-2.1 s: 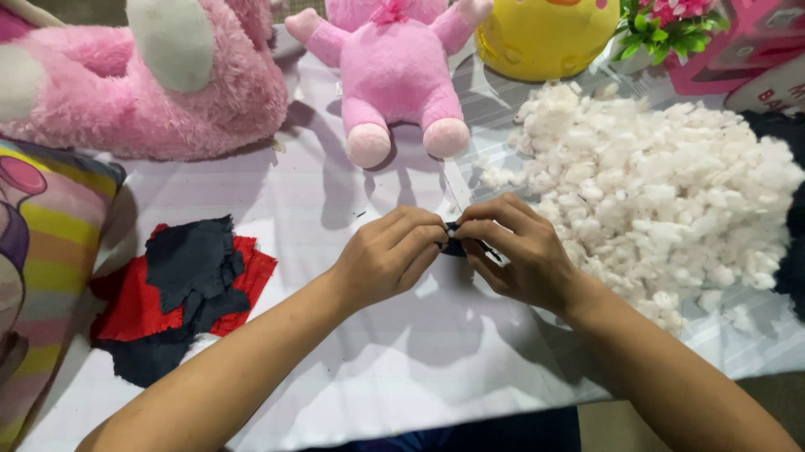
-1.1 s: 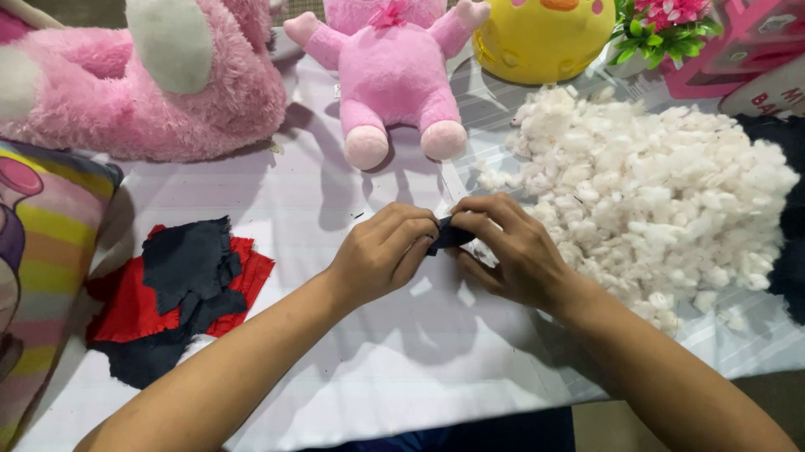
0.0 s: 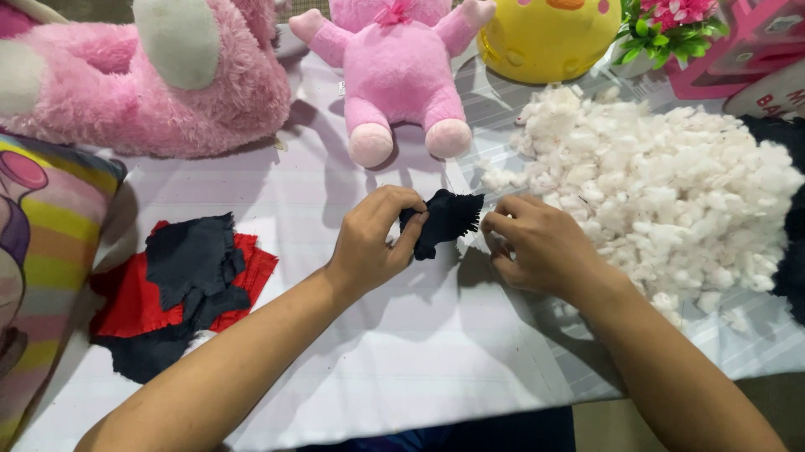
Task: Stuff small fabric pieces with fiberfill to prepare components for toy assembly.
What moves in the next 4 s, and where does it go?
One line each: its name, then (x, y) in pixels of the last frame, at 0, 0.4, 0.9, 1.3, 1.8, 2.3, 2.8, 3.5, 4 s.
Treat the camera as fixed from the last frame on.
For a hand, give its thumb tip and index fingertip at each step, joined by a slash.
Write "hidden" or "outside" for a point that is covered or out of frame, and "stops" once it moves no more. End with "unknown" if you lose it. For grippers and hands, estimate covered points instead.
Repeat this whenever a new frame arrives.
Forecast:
dark navy fabric piece: (443, 220) (444, 220) (445, 220) (431, 198) (436, 205) (421, 191) (440, 216) (451, 228) (463, 234)
small white fiberfill tuft: (499, 177) (499, 177) (497, 178) (500, 184) (505, 192) (508, 208) (510, 223) (512, 193) (513, 199)
left hand: (422, 209)/(425, 212) (424, 211)/(426, 212) (425, 211)/(427, 212) (401, 191)/(400, 194) (411, 198)/(410, 199) (394, 182)/(393, 185) (421, 209)/(420, 209) (430, 225)/(434, 224) (442, 235)/(451, 231)
right hand: (500, 252)/(492, 233) (500, 234)/(488, 229) (482, 214)/(471, 180) (500, 206)/(488, 194) (504, 186)/(498, 186) (468, 239)/(440, 214) (488, 216)/(477, 204) (502, 188)/(493, 168) (493, 194)/(506, 187)

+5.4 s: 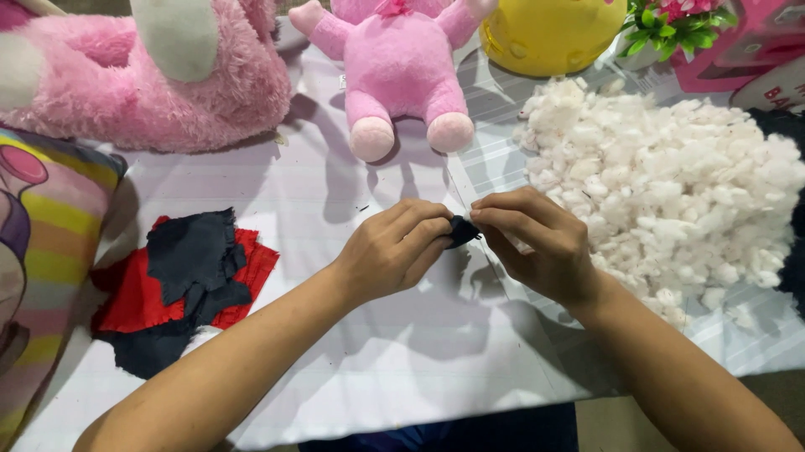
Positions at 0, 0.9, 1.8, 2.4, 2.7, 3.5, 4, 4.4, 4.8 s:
dark navy fabric piece: (462, 231) (453, 223) (460, 216) (444, 224) stops
small white fiberfill tuft: (513, 239) (504, 224) (476, 225) (456, 226) (454, 225) (452, 225) (451, 221) (452, 221) (450, 232)
right hand: (478, 217)/(470, 220) (476, 215)/(467, 204) (493, 201)/(484, 195) (468, 226)/(457, 226) (465, 228)/(452, 228) (467, 230)/(454, 226) (466, 230)/(450, 223) (467, 230)/(456, 221) (470, 229)/(453, 232)

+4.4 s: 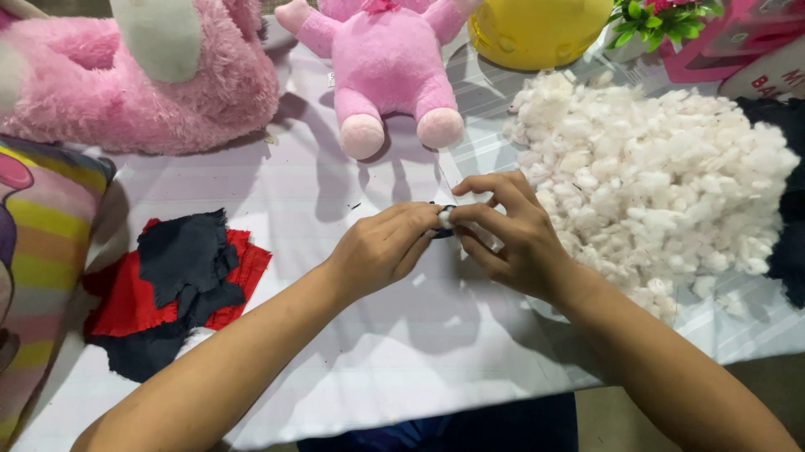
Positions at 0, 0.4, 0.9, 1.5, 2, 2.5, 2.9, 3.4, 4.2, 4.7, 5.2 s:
dark navy fabric piece: (443, 226) (440, 226) (441, 219) (350, 157) (395, 196) (411, 239) (422, 241) (435, 245) (437, 242) (437, 230) (467, 190)
small white fiberfill tuft: (445, 217) (443, 229) (443, 224) hidden hidden hidden hidden hidden hidden hidden (475, 155)
left hand: (434, 227)/(443, 222) (444, 235)/(450, 218) (438, 225)/(442, 219) (309, 150)/(313, 143) (379, 186)/(380, 181) (400, 228)/(395, 223) (409, 227)/(406, 227) (426, 224)/(423, 224) (422, 219)/(422, 217) (415, 212)/(424, 198) (452, 240)/(446, 199)
right hand: (460, 225)/(449, 217) (463, 225)/(446, 229) (461, 215)/(446, 216) (497, 191)/(481, 170) (474, 200)/(467, 178) (464, 205)/(456, 189) (447, 214)/(441, 193) (422, 206)/(425, 169) (432, 207)/(418, 201) (442, 194)/(426, 196) (502, 163)/(492, 160)

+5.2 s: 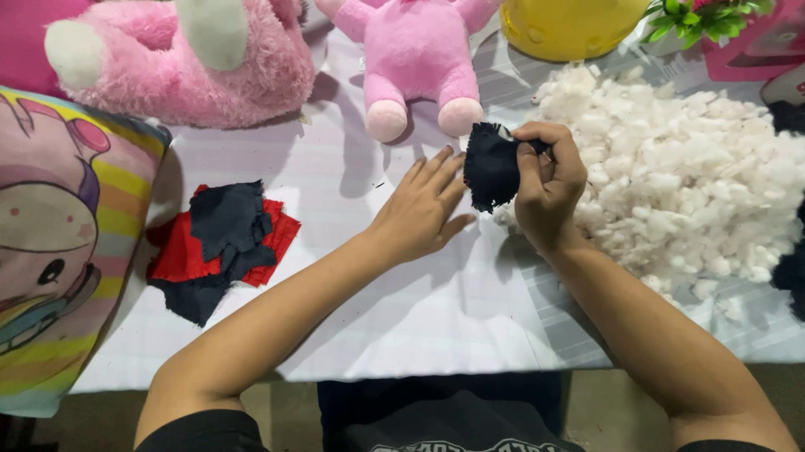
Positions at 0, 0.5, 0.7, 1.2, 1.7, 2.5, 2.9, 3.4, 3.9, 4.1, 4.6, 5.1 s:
dark navy fabric piece: (493, 167) (502, 160) (496, 164) (457, 215) (461, 215) (456, 196) (464, 200) (463, 208) (465, 206) (462, 203) stops
small white fiberfill tuft: (504, 132) (517, 127) (508, 131) (447, 183) (450, 184) (453, 181) hidden hidden hidden hidden hidden hidden
left hand: (474, 214)/(473, 175) (478, 209)/(473, 164) (439, 173)/(432, 161) (358, 181)/(343, 142) (329, 181)/(322, 152) (453, 191)/(457, 174) (454, 193)/(454, 187) (460, 205)/(459, 191) (457, 204)/(451, 199) (454, 204)/(448, 195) (454, 198)/(442, 190) (449, 189)/(443, 183)
right hand: (530, 142)/(520, 138) (539, 136)/(534, 132) (535, 138)/(528, 136) (471, 184)/(454, 181) (475, 183)/(458, 182) (469, 186)/(465, 174) (471, 184)/(467, 184) (481, 176)/(473, 189) (479, 174)/(471, 188) (480, 173)/(468, 187) (482, 175)/(470, 185) (486, 177)/(471, 185)

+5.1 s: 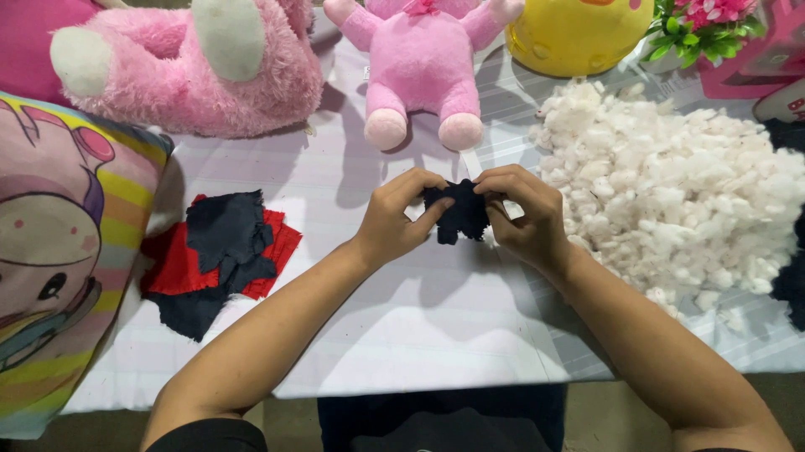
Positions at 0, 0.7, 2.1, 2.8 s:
left hand: (451, 199)/(446, 193) (444, 195)/(451, 189) (434, 190)/(442, 188) (428, 184)/(433, 179)
right hand: (488, 187)/(474, 196) (466, 200)/(466, 170) (465, 187)/(466, 202) (462, 185)/(460, 197)

